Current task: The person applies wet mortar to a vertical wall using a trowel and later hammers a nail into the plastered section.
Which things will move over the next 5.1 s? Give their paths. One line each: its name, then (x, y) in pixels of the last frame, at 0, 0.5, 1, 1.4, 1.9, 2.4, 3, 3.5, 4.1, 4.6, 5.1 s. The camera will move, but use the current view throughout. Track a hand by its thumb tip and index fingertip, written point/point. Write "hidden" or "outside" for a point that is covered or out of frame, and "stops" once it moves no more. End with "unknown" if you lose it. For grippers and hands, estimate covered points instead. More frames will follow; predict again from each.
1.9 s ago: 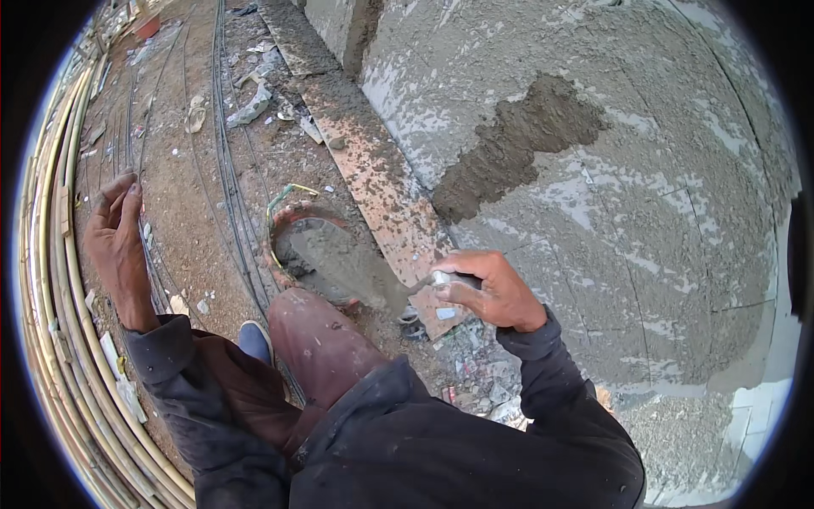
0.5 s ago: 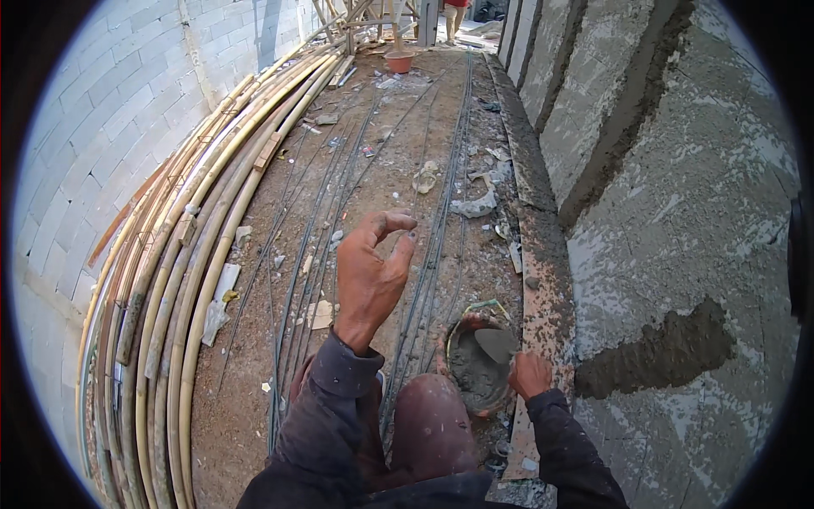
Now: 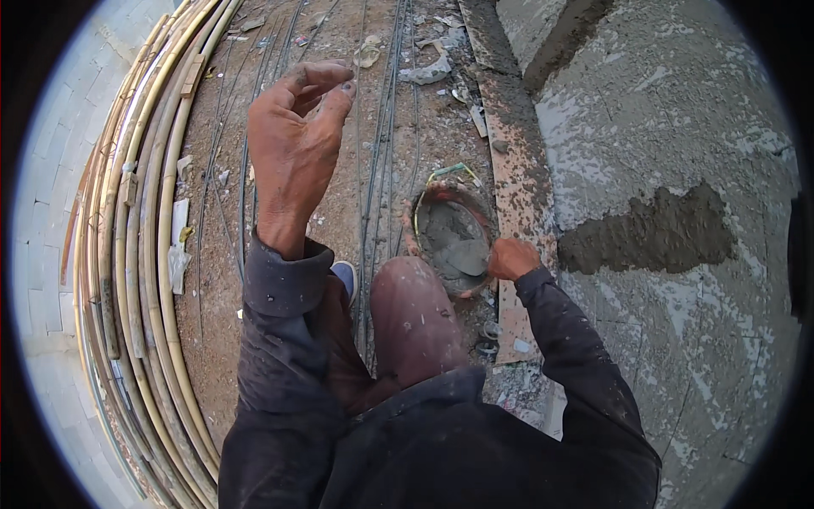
metal masonry trowel: (474, 258) (469, 230) (466, 254) (472, 270) (477, 252) (484, 235) (757, 275) (484, 230) (505, 206) (775, 273) (466, 232)
left hand: (346, 87)/(346, 78) (372, 85)/(373, 78) (369, 87)/(371, 75) (368, 85)/(369, 72) (356, 76)/(357, 64) (360, 81)/(361, 68) (366, 75)/(368, 61) (380, 85)/(376, 72) (361, 82)/(364, 72) (379, 83)/(382, 72) (393, 85)/(391, 72)
right hand: (493, 255)/(500, 253) (486, 241)/(488, 237) (486, 257)/(490, 257) (481, 277)/(482, 263) (492, 259)/(496, 260) (495, 264)/(505, 249) (748, 312)/(749, 316) (503, 254)/(509, 243) (532, 253)/(542, 229) (757, 308)/(757, 316) (478, 251)/(482, 248)

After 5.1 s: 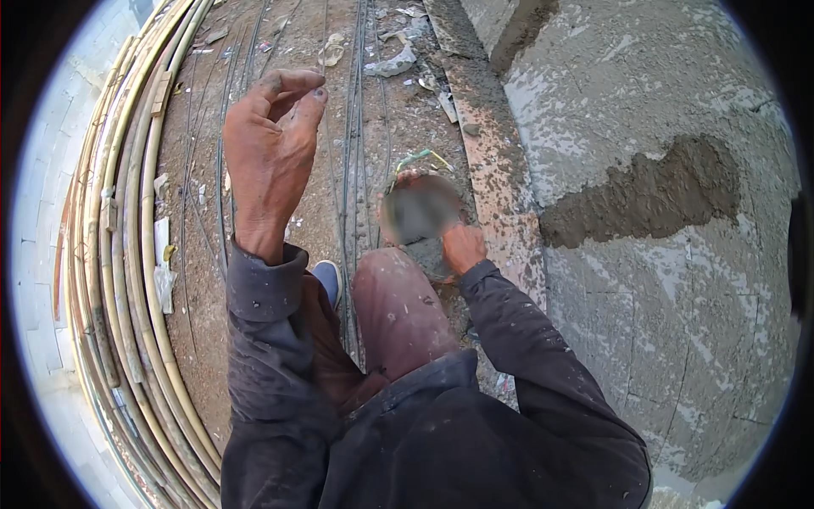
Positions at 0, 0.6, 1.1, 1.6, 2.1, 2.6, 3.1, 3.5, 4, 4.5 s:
metal masonry trowel: (432, 221) (450, 262) (577, 199) (511, 208) (440, 223) (466, 240) (450, 259) (523, 155) hidden (420, 243)
left hand: (319, 93)/(317, 80) (221, 84)/(205, 59) unknown
right hand: (448, 239)/(451, 236) (469, 259)/(469, 255) (621, 236)/(605, 241) (532, 243)/(542, 235) (458, 216)/(460, 218) (481, 241)/(482, 235) (469, 271)/(468, 268) (583, 224)/(589, 189) (790, 261)/(793, 264) (445, 252)/(450, 246)

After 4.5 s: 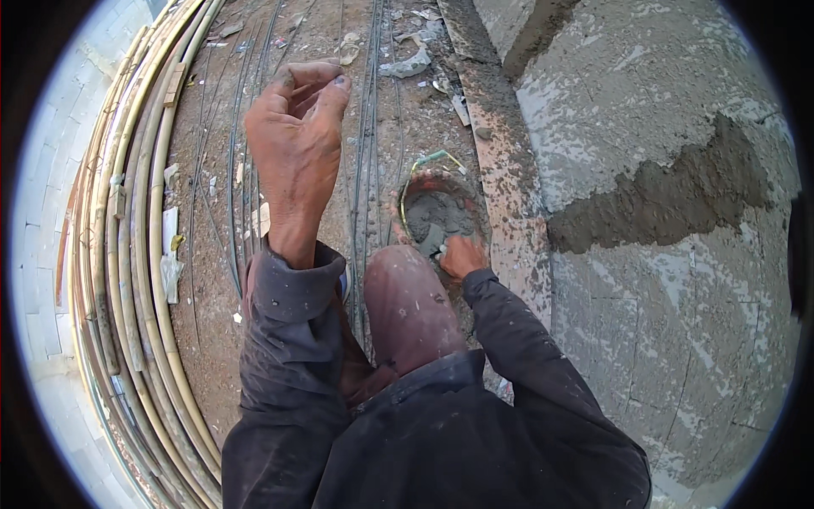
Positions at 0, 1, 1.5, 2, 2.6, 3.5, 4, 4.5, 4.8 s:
metal masonry trowel: (434, 242) (775, 264) (504, 221) (459, 208) (480, 214) (658, 158) (785, 212) (437, 242) (452, 251)
left hand: (340, 80)/(336, 73) (349, 78)/(346, 70) (360, 91)/(350, 79) (336, 90)/(328, 79) (334, 98)/(332, 89) (324, 84)/(323, 78) (342, 83)/(338, 76) (357, 103)/(352, 96) (357, 74)/(327, 31)
right hand: (459, 252)/(463, 246) (771, 299)/(764, 306) (538, 241)/(541, 233) (468, 215)/(471, 217) (494, 234)/(502, 234) (698, 262)/(700, 215) (771, 265)/(773, 263) (449, 253)/(453, 249) (478, 250)/(481, 241)

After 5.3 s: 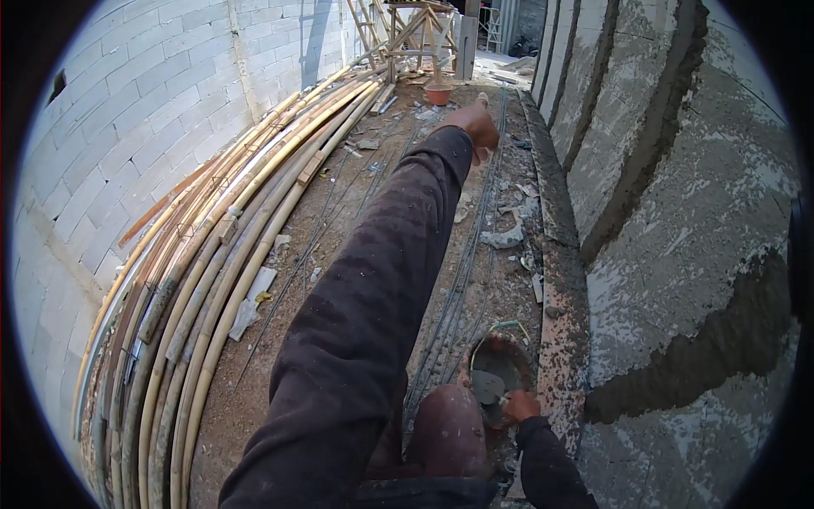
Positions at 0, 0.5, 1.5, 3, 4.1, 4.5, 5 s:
metal masonry trowel: (491, 389) (486, 398) (504, 406) hidden (527, 384) (679, 288) (761, 345)
left hand: (497, 147)/(481, 106) (488, 272)/(467, 215) (470, 252)/(451, 201) (477, 251)/(465, 207) (553, 174)/(515, 136) (492, 243)/(473, 207) (484, 259)/(474, 240)
right hand: (510, 404)/(514, 400) (503, 395)/(507, 391) (529, 401)/(533, 400) unknown

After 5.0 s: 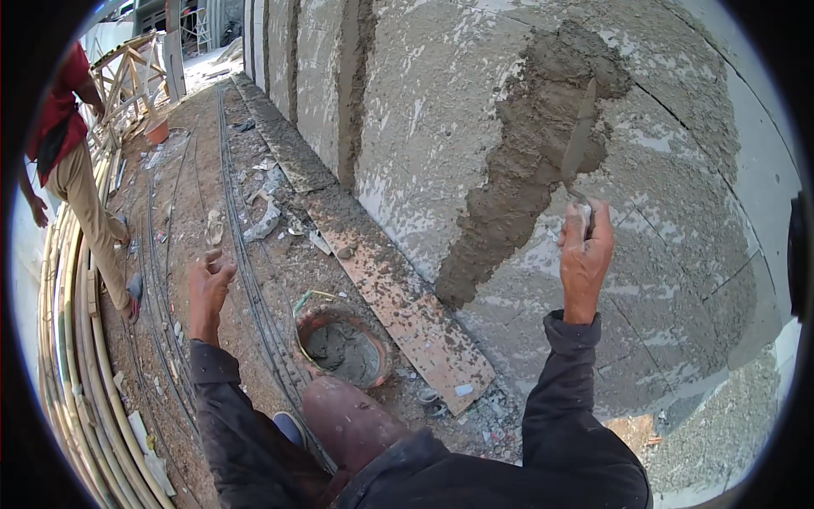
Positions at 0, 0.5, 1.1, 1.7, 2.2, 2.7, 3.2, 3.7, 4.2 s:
metal masonry trowel: (576, 153) (402, 343) (445, 364) (512, 394) (483, 217) (448, 339) (401, 372) (302, 329) (321, 363)
mortar bucket with green-yellow handle: (343, 347) (340, 351) (365, 350) (312, 368) (306, 342) (323, 360) (273, 312) (302, 333) (304, 312)
left hand: (233, 270)/(220, 258) (321, 356)/(307, 362) (312, 373)/(316, 380) (288, 419)/(289, 423) (259, 431)/(253, 415) (303, 490)/(286, 449) (263, 467)/(235, 401) (282, 478)/(246, 412) (269, 477)/(246, 412)
right hand: (566, 210)/(571, 209) (422, 379)/(424, 371) (468, 423)/(471, 408) (559, 445)/(557, 443) (594, 248)/(559, 225) (436, 303)/(427, 287) (478, 376)/(455, 352) (447, 300)/(407, 269) (439, 369)/(415, 345)

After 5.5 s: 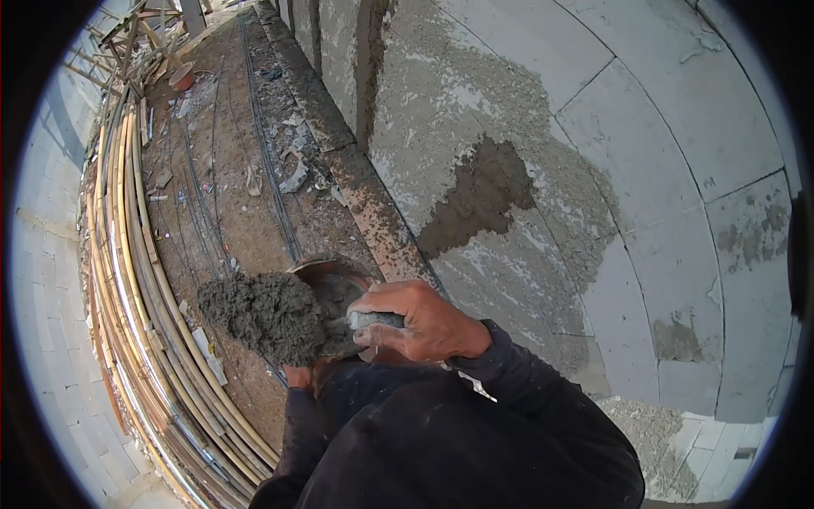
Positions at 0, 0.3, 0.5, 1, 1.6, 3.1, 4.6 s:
metal masonry trowel: (299, 318) (587, 159) (523, 145) (368, 330) (533, 184) (365, 332) (352, 295)
mortar bucket with green-yellow handle: (333, 299) (336, 311) (333, 313) (334, 317) (326, 308) (333, 321) (329, 313)
right hand: (367, 329)/(360, 306) (590, 194)/(598, 195) (550, 211)/(562, 197) (389, 340)/(386, 327) (531, 213)/(530, 220) (381, 329)/(383, 325) (382, 300)/(378, 291)

